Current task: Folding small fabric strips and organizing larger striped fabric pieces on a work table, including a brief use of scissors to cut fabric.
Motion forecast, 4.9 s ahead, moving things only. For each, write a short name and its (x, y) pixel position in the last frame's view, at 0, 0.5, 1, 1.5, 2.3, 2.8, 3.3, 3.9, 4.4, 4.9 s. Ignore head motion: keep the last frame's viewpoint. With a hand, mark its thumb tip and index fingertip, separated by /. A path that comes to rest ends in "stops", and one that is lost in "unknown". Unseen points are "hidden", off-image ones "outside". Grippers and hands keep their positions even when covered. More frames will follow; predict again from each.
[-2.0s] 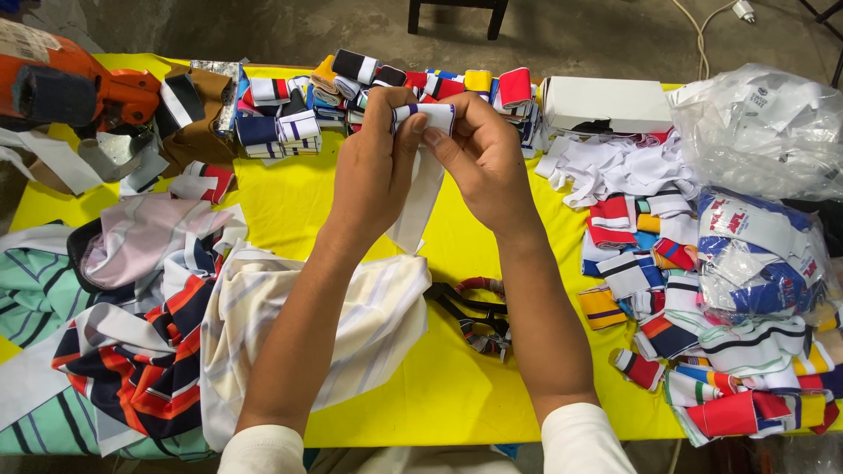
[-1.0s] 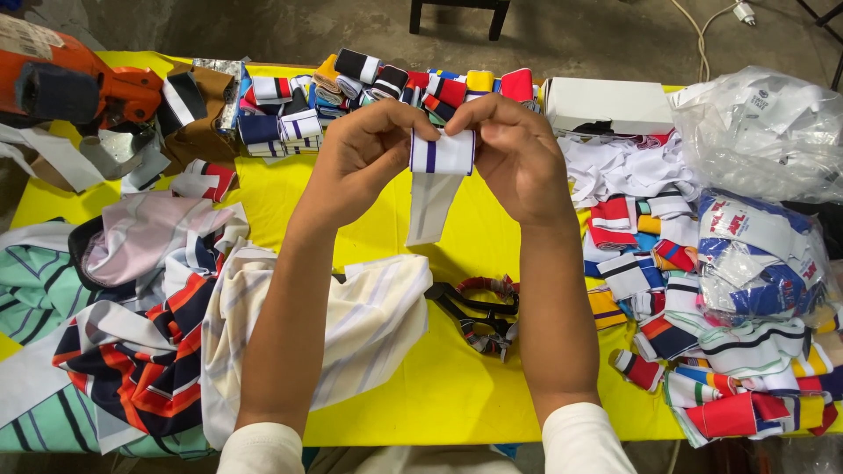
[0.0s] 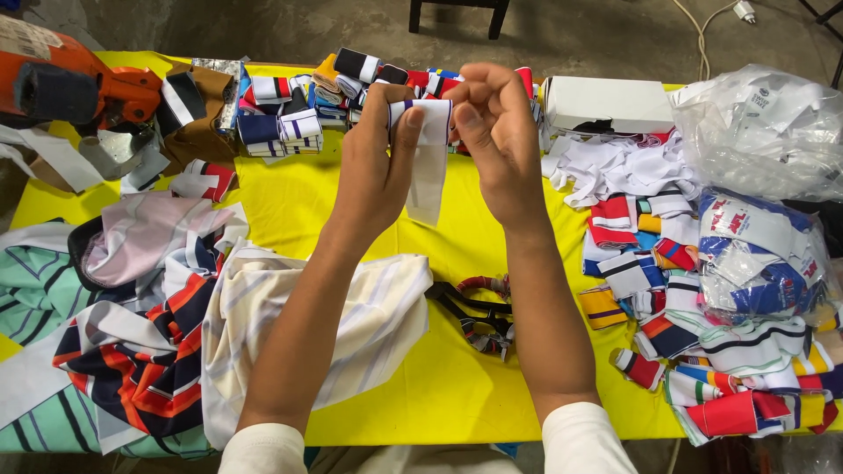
white strip with purple stripe: (424, 138) (423, 128) (264, 129) (324, 117) (420, 217) (427, 217) (429, 227) (430, 215) stops
left hand: (416, 113)/(413, 108) (418, 108)/(411, 99) (175, 61)/(184, 54) (286, 65)/(286, 55) (418, 170)/(421, 170) (420, 179)/(424, 166) (420, 187)/(431, 175) (422, 174)/(429, 175) stops
right hand: (461, 109)/(463, 75) (421, 126)/(414, 102) (337, 220)/(339, 228) (433, 238)/(425, 204) (424, 187)/(423, 188) (434, 181)/(433, 170) (453, 170)/(442, 170) (439, 178)/(441, 166) (436, 178)/(428, 182) (443, 172)/(437, 168)

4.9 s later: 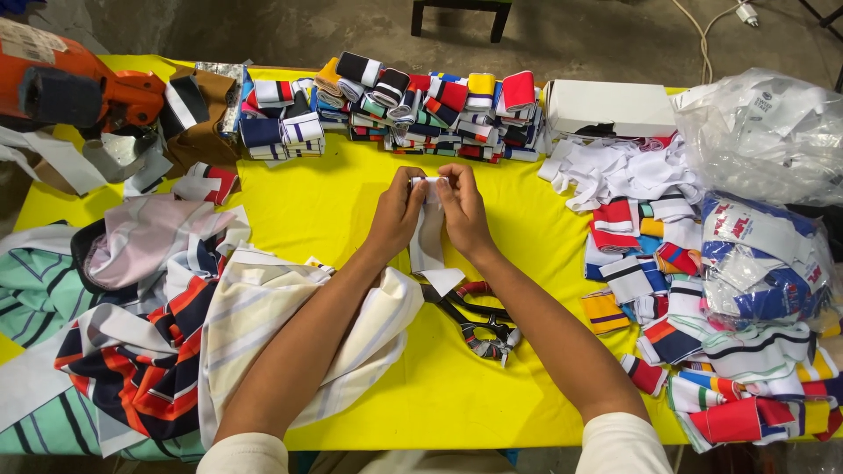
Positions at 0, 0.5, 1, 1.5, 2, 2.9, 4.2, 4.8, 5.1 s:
white strip with purple stripe: (428, 224) (428, 221) (427, 217) (432, 213) (432, 214) (423, 198) (429, 194) (432, 191) (429, 198)
left hand: (422, 185)/(427, 180) (420, 183)/(422, 178) (418, 180)/(422, 173) (421, 187)/(429, 174) (414, 177)/(428, 171) (411, 174)/(413, 166) (421, 184)/(423, 174) (426, 188)/(432, 171) (408, 191)/(424, 175)
right hand: (442, 180)/(437, 175) (433, 187)/(429, 185) (433, 190)/(431, 180) (441, 188)/(439, 177) (443, 187)/(443, 178) (415, 207)/(413, 201) (433, 193)/(427, 185) (443, 180)/(443, 171) (454, 185)/(445, 177)

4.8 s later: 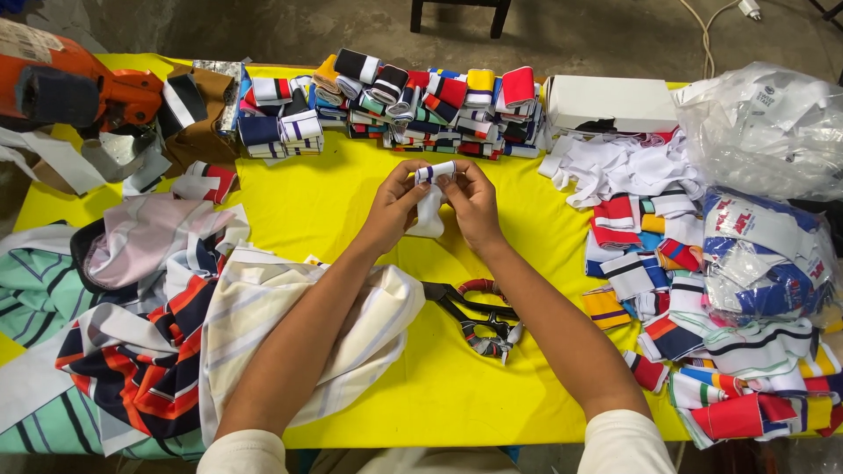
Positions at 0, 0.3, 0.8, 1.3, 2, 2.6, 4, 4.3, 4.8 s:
white strip with purple stripe: (431, 188) (428, 196) (427, 194) (434, 190) (422, 183) (378, 175) (427, 196) (423, 188) (429, 185)
left hand: (425, 186)/(430, 169) (407, 189)/(423, 172) (419, 178)/(425, 175) (425, 188)/(430, 184) (409, 176)/(417, 172) (353, 161)/(362, 156) (404, 170)/(423, 167) (416, 173)/(421, 168) (421, 183)/(428, 175)
right hand: (442, 178)/(442, 169) (453, 182)/(444, 174) (437, 184)/(440, 167) (437, 189)/(433, 168) (417, 198)/(415, 192) (405, 204)/(405, 203) (447, 177)/(438, 174) (445, 178)/(443, 161) (431, 188)/(427, 165)

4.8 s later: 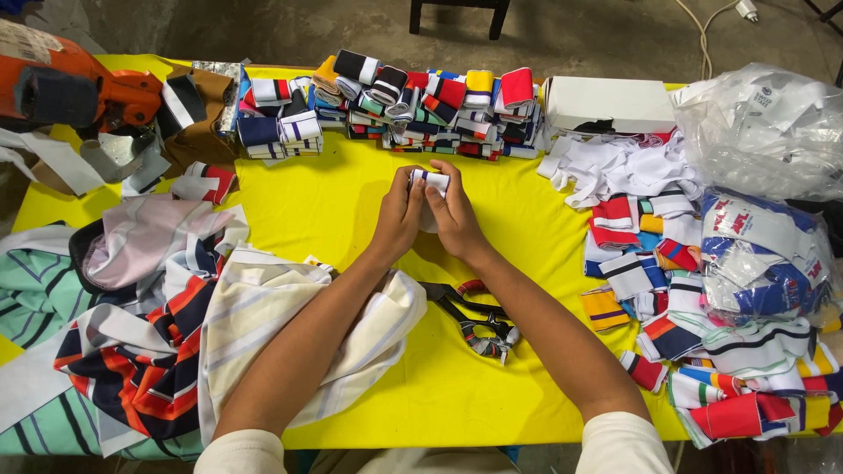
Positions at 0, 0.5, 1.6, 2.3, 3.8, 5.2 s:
white strip with purple stripe: (429, 186) (426, 188) (429, 191) (271, 109) (260, 129) (260, 129)
cream fabric with pale stripes: (335, 346) (335, 346) (335, 346) (335, 346) (341, 296) (397, 280)
left hand: (421, 184)/(428, 176) (410, 177)/(420, 172) (426, 183)/(427, 177) (263, 96)/(260, 92) (266, 241)/(259, 227) (325, 228)/(336, 216)
right hand: (431, 189)/(428, 166) (432, 186)/(432, 180) (436, 188)/(439, 176) (437, 184)/(434, 178) (457, 178)/(444, 178) (499, 281)/(499, 237)

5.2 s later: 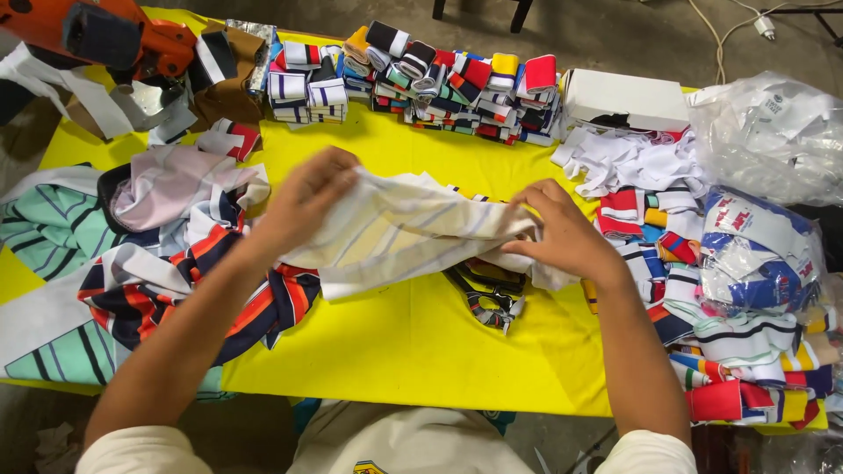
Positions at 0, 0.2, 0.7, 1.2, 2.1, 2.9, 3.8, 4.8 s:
cream fabric with pale stripes: (415, 234) (494, 234) (485, 244) (516, 251) (519, 248) (533, 247) (534, 255) (534, 255)
red and white folded strip: (230, 138) (230, 138) (230, 138) (230, 138) (236, 153) (288, 46) (288, 88) (288, 88)
pale pink fabric: (171, 184) (171, 184) (171, 184) (128, 182) (120, 183) (120, 183) (158, 171) (241, 176)
mint green striped fabric: (55, 226) (55, 226) (55, 226) (55, 226) (55, 226) (55, 226) (55, 226) (105, 196)
left hand: (350, 180)/(361, 171) (453, 283)/(474, 255) (261, 163)/(220, 131) (237, 142)/(209, 134) (225, 152)/(220, 139) (274, 35)/(267, 29) (196, 199)/(118, 164) (221, 205)/(174, 195)
right hand: (507, 252)/(511, 211) (459, 289)/(454, 260) (509, 212)/(500, 211) (497, 220)/(492, 218) (495, 221)/(492, 219) (496, 220)/(492, 221) (475, 254)/(473, 204) (475, 241)/(475, 205)

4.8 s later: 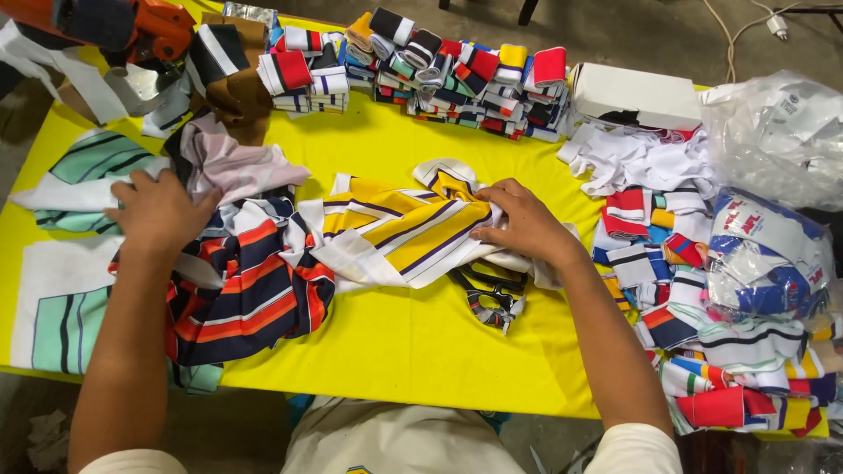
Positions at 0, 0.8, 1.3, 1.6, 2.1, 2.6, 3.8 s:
yellow striped fabric: (398, 226) (398, 226) (398, 226) (398, 226) (398, 226) (360, 239) (146, 246)
pale pink fabric: (237, 163) (237, 163) (237, 163) (237, 163) (237, 163) (393, 207) (130, 178)
mint green striped fabric: (95, 182) (384, 194) (448, 164) (574, 161) (580, 160) (575, 166) (554, 176)
navy and orange striped fabric: (244, 290) (244, 290) (265, 286) (231, 248) (174, 240) (156, 239) hidden
red striped fabric with black trim: hidden (426, 254) (426, 254) (426, 254) (426, 254) (435, 225) (194, 161)
navy and pale blue fabric: hidden hidden (298, 234) (264, 206) (219, 178) (213, 176) hidden
left hand: (216, 193)/(169, 182) (407, 303)/(430, 265) (239, 248)/(233, 231) (199, 229)/(179, 211) (174, 204)/(128, 172) (424, 276)/(447, 250) (399, 231)/(377, 174)
right hand: (476, 234)/(477, 198) (454, 230)/(436, 220) (631, 118)/(623, 107) (800, 123)/(778, 111) (812, 120)/(792, 110) (802, 112)/(780, 112) (664, 139)/(666, 119)

